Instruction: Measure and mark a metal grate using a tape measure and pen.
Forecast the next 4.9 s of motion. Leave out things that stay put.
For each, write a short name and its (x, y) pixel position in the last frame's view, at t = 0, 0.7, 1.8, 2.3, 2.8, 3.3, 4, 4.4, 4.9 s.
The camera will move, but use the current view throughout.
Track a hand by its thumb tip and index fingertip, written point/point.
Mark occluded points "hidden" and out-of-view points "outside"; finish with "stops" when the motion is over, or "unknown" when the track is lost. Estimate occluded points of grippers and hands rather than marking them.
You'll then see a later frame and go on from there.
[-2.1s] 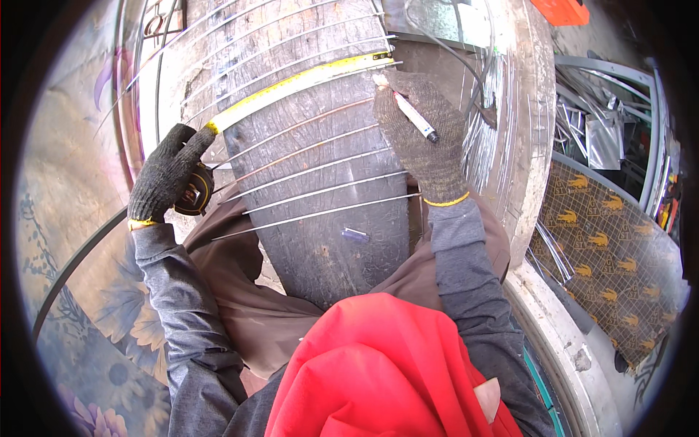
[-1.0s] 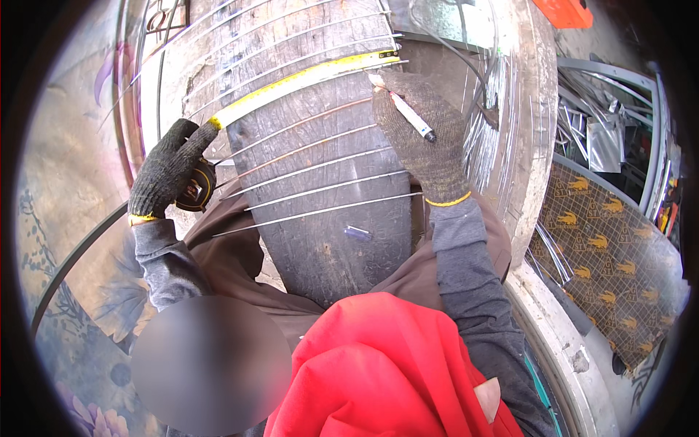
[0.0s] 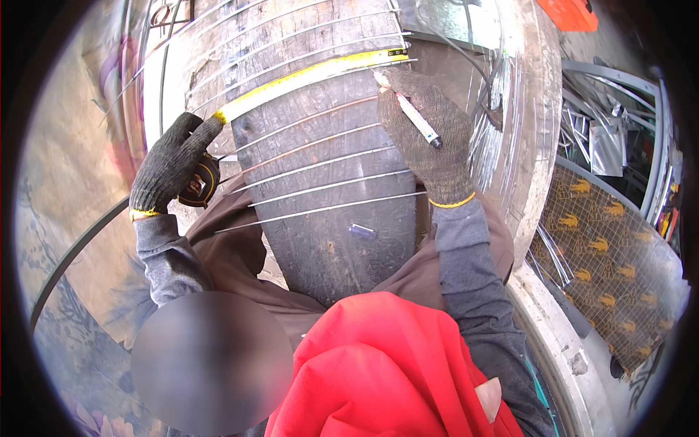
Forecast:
black and yellow tape measure: (200, 182) (203, 181) (204, 180) (205, 178) (207, 179) (207, 179) (210, 176) stops
white marker pen: (416, 117) (410, 115) (401, 113) (398, 115) (392, 116) (393, 116) (380, 118) (383, 119) (370, 122)
left hand: (212, 127)/(205, 136) (210, 134)/(213, 126) (195, 143)/(219, 115) (196, 143)/(219, 113) (199, 145)/(221, 113) (200, 145)/(222, 111) stops
right hand: (384, 99)/(389, 80) (377, 106)/(379, 83) (374, 107)/(373, 83) (374, 110)/(370, 84) (362, 106)/(361, 86) (367, 114)/(363, 90) (356, 117)/(355, 96) (354, 117)/(353, 96) (344, 116)/(341, 94)

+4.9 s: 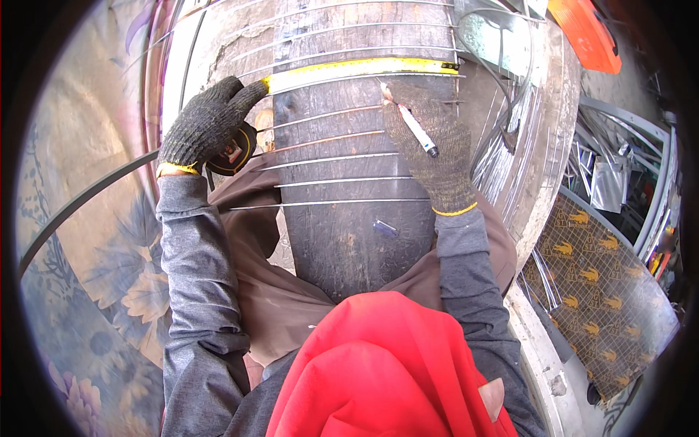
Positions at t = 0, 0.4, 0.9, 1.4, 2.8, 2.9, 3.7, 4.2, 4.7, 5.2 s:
black and yellow tape measure: (236, 152) (236, 151) (237, 151) (238, 152) (240, 151) (241, 151) (245, 149) (247, 148) (251, 149) (254, 149)
white marker pen: (414, 126) (412, 126) (406, 128) (402, 128) (396, 129) (393, 129) (384, 129) (380, 126) (376, 127) (370, 130)
right hand: (389, 115)/(390, 94) (391, 118)/(391, 94) (381, 124)/(383, 94) (379, 124)/(381, 95) (374, 127)/(372, 99) (371, 124)/(370, 96) (363, 120)/(362, 97) (355, 120)/(355, 97) (353, 121)/(350, 98) (346, 121)/(342, 98)

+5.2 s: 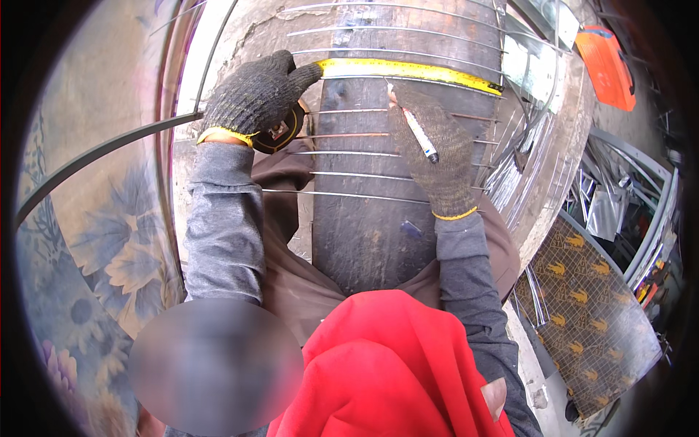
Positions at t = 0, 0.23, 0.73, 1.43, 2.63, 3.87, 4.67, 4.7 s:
black and yellow tape measure: (282, 130) (281, 130) (281, 129) (284, 131) (292, 131) (297, 130) stops
white marker pen: (417, 131) (414, 130) (415, 129) (406, 128) (399, 129) (390, 128) (379, 127) (378, 127)
left hand: (277, 91)/(298, 67) (299, 84)/(289, 76) (301, 76)/(293, 74) (290, 88)/(297, 71) (295, 86)/(310, 71) (280, 103)/(313, 70) stops
right hand: (394, 117)/(396, 95) (392, 118)/(393, 95) (392, 119)/(395, 94) (385, 120)/(384, 96) (377, 119)/(375, 97) (372, 121)/(369, 95) (360, 120)/(355, 96) (360, 120)/(355, 96)

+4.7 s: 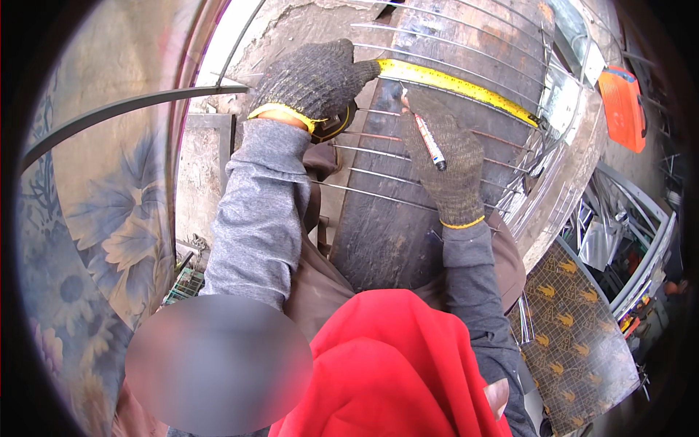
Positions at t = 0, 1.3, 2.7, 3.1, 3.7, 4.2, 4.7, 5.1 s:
black and yellow tape measure: (334, 122) (326, 125) (310, 72) (322, 82) (317, 87) stops
white marker pen: (426, 138) (576, 185) (566, 143) (567, 141) (548, 159) (545, 158) stops
left hand: (323, 88)/(363, 68) (349, 84)/(377, 71) (363, 28)/(331, 42) (387, 42)/(341, 53) (383, 49)/(339, 59) (376, 48)/(338, 58) stops
right hand: (408, 126)/(410, 102) (572, 136)/(585, 127) (561, 117)/(562, 106) (562, 116)/(560, 103) (536, 132)/(542, 123) stops

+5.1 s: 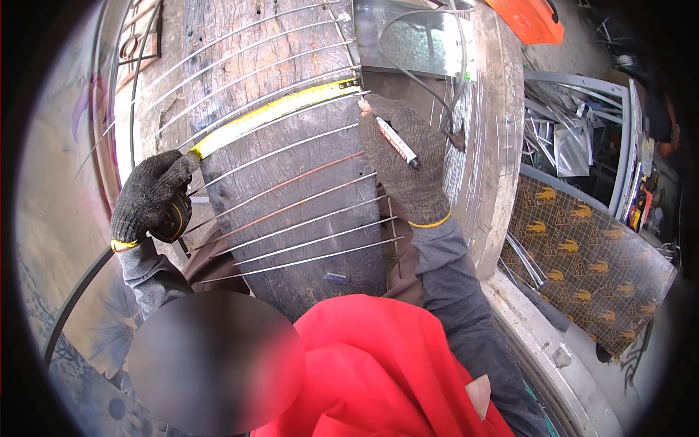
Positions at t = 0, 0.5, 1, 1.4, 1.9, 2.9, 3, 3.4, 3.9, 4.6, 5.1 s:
white marker pen: (393, 138) (390, 137) (397, 138) (386, 143) (387, 141) (379, 145) (379, 143) (384, 145) (373, 148) (367, 152) (365, 151)
right hand: (367, 122)/(369, 107) (362, 125)/(366, 110) (367, 122)/(372, 105) (357, 131)/(361, 111) (358, 130)/(362, 111) (353, 135)/(354, 111) (352, 135)/(353, 111) (352, 136)/(353, 112) (345, 141)/(343, 117) (339, 144)/(335, 121) (340, 147)/(331, 121)

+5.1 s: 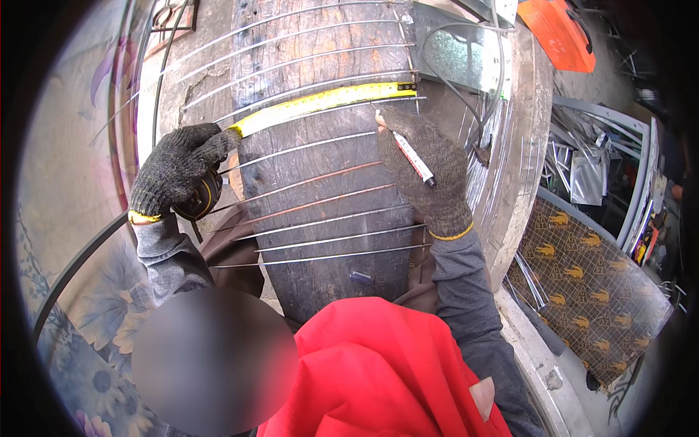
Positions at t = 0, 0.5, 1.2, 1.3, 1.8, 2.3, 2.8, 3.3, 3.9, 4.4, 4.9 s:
white marker pen: (411, 154) (410, 156) (403, 153) (404, 154) (393, 156) (396, 155) (385, 157) (385, 157) (376, 158) (375, 159) (370, 158)
left hand: (231, 136)/(219, 149) (232, 139)/(219, 150) (233, 137)/(219, 148) (231, 139)/(218, 150) (216, 151)/(225, 139) (212, 156)/(230, 132) (227, 151)/(228, 138) (232, 139)/(224, 144) (228, 152)/(235, 137) (224, 148)/(231, 141) (214, 159)/(231, 130)
right hand: (386, 146)/(383, 120) (382, 141)/(382, 119) (378, 141)/(378, 119) (377, 144)/(377, 122) (368, 144)/(366, 120) (369, 146)/(367, 124) (357, 148)/(355, 125) (359, 149)/(357, 122) (349, 151)/(346, 130) stops

